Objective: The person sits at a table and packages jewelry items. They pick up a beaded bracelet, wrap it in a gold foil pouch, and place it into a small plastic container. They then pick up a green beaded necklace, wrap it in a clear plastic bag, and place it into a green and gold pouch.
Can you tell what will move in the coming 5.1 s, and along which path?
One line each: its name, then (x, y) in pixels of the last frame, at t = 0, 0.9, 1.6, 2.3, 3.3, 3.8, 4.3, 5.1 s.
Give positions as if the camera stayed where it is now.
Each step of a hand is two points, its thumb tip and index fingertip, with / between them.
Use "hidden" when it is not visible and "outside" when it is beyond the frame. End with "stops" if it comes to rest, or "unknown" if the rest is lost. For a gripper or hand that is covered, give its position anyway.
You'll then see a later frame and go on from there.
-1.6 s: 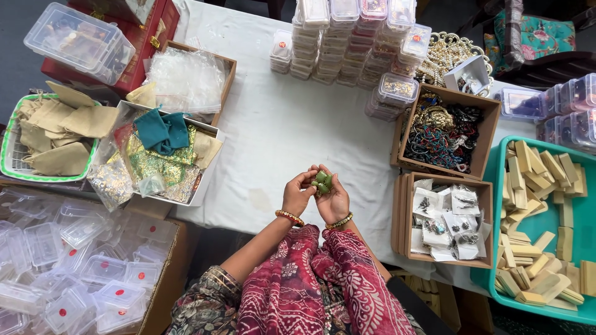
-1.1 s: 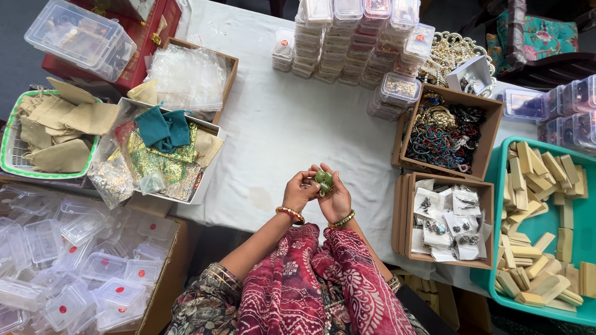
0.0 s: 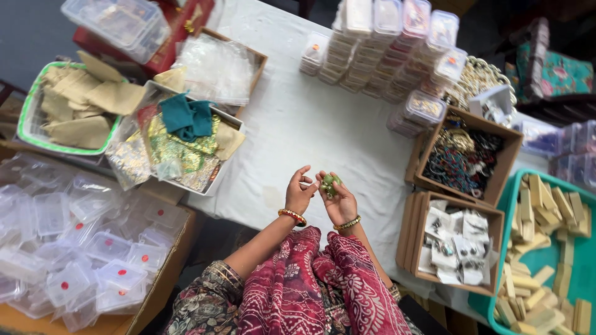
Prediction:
green beaded necklace: (330, 185) (300, 168) (306, 170) (310, 171) (334, 193) (341, 197) (348, 198) (341, 195)
small clear plastic bag: hidden hidden hidden hidden (276, 99) (319, 161) (316, 157) (318, 169)
left hand: (319, 183)/(310, 167) (183, 145)/(183, 139) (229, 125)/(228, 118) (228, 92)/(221, 84) (266, 90)/(264, 88) (312, 185)/(296, 164) (314, 182)/(318, 178) (322, 183)/(317, 185)
right hand: (334, 182)/(330, 172) (305, 166)/(305, 158) (310, 168)/(310, 159) (315, 170)/(316, 164) (338, 195)/(339, 186) (342, 194)/(341, 187) (357, 194)/(348, 188) (342, 195)/(340, 185)

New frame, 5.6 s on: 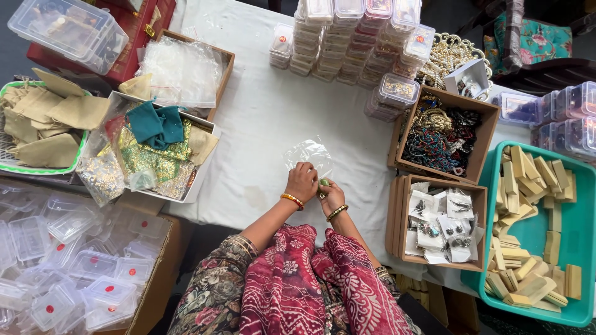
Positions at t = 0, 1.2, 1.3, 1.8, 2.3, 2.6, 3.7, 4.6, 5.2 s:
green beaded necklace: (323, 185) (321, 177) (318, 179) (318, 182) (311, 170) (311, 170) (310, 170) (317, 192) (318, 186)
small clear plastic bag: (308, 158) (307, 161) (307, 162) (316, 166) (311, 157) (311, 157) (311, 159) (318, 178) (316, 187)
left hand: (316, 182)/(314, 179) (316, 181)/(313, 176) (316, 181)/(314, 173) (300, 188)/(299, 172) (299, 190)/(298, 170) (298, 191)/(309, 172) (298, 197)/(306, 176) (315, 177)/(315, 174) (297, 183)/(298, 182)
right hand: (322, 185)/(322, 177) (319, 181)/(322, 168) (319, 184)/(322, 169) (329, 190)/(329, 184) (324, 187)/(329, 170) (330, 185)/(332, 174) (318, 177)/(322, 177) (333, 181)/(347, 163) (328, 189)/(329, 184)

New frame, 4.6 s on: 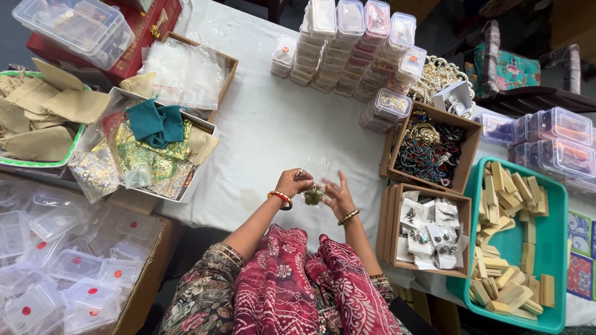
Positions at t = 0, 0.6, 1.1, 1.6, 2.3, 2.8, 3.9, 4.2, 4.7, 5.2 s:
green beaded necklace: (313, 195) (314, 190) (313, 197) (312, 197) (312, 196) (311, 196) (313, 179) (312, 183) stops
small clear plastic bag: (314, 181) (312, 191) (309, 197) (310, 197) (310, 195) (309, 196) (313, 179) (312, 186) stops
left hand: (311, 181)/(311, 178) (293, 187)/(294, 185) (291, 206)/(294, 205) (294, 198)/(291, 191) (296, 193)/(289, 179) (294, 192)/(288, 177) (305, 185)/(306, 184) (299, 204)/(311, 190) (305, 197)/(313, 187) (304, 185)/(303, 165)
right hand: (329, 185)/(342, 169) (323, 194)/(324, 188) (316, 214)/(317, 212) (325, 202)/(327, 204) (321, 211)/(330, 196) (323, 214)/(327, 203) (322, 186)/(323, 181) (316, 205)/(316, 199) (318, 196)/(319, 195) (315, 184)/(319, 183)

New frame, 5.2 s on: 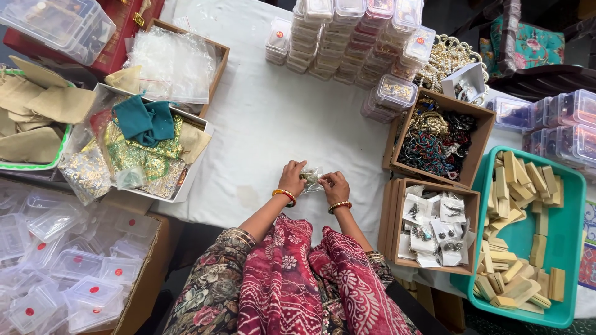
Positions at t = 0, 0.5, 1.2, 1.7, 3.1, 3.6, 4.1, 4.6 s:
green beaded necklace: (309, 178) (310, 177) (314, 179) (313, 182) (308, 185) (308, 190) (309, 192) (308, 187)
left hand: (306, 181)/(305, 160) (307, 181)/(312, 166) (309, 178)/(312, 174) (308, 181)/(306, 180) (311, 186)/(310, 173) (304, 176)/(307, 180) (310, 180)/(311, 182) (308, 173)/(308, 174)

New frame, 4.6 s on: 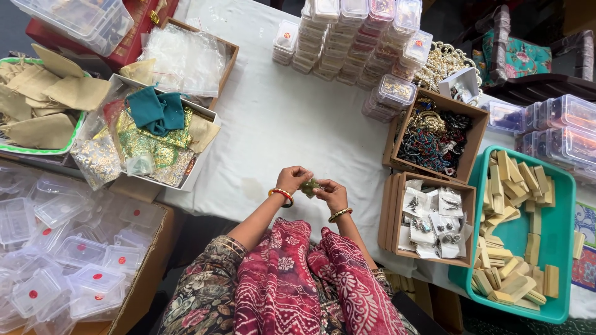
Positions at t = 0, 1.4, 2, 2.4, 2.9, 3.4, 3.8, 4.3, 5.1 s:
green beaded necklace: (309, 187) (311, 184) (311, 185) (309, 185) (307, 186) (309, 186) (306, 186) (304, 185) (298, 179)
small clear plastic bag: (309, 186) (310, 181) (310, 182) (309, 182) (307, 184) (309, 185) (306, 185) (304, 184) (299, 175)
left hand: (310, 173)/(309, 174) (304, 166)/(307, 163) (301, 166)/(303, 165) (303, 167)/(297, 157) (306, 170)/(303, 177) (307, 171)/(305, 176) (307, 171)/(304, 175) (299, 165)/(298, 172) (268, 163)/(267, 158)
right hand: (315, 188)/(316, 181) (324, 177)/(320, 175) (321, 179)/(318, 176) (320, 179)/(317, 177) (318, 179)/(313, 178) (318, 176)/(314, 179) (314, 176)/(308, 177) (311, 176)/(306, 177) (302, 171)/(297, 173)

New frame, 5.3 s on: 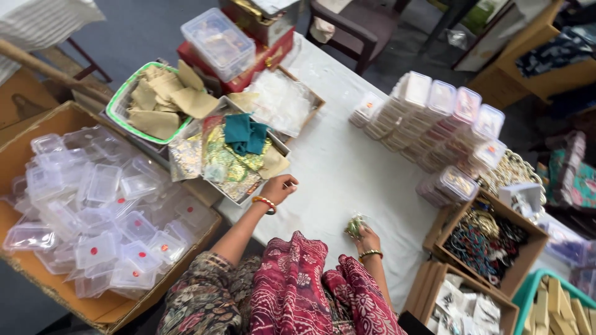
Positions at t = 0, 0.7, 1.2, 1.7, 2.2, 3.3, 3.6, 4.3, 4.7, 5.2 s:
green beaded necklace: (354, 228) (361, 233) (364, 232) (363, 230) (360, 231) (354, 233) (362, 233) (343, 212) (349, 220) (342, 221)
small clear plastic bag: (356, 225) (364, 230) (366, 228) (366, 226) (363, 228) (358, 230) (365, 232) (345, 208) (353, 218) (343, 220)
small clear plastic container: hidden hidden hidden hidden hidden hidden hidden (94, 189) (260, 151) (333, 207)
left hand: (296, 188)/(296, 184) (266, 134)/(264, 133) (198, 112)/(197, 106) (186, 161)/(164, 148) (205, 184)/(195, 151) (300, 173)/(303, 167) (225, 130)/(224, 125) (97, 200)/(96, 202) (267, 166)/(273, 162) (311, 213)/(316, 209)
right hand: (361, 225)/(359, 222) (366, 233)/(369, 230) (368, 231)/(367, 227) (368, 227)/(372, 228) (367, 228)/(364, 227) (362, 235)/(358, 230) (369, 237)/(367, 231) (349, 212)/(348, 207) (356, 222)/(355, 216) (345, 224)/(345, 216)

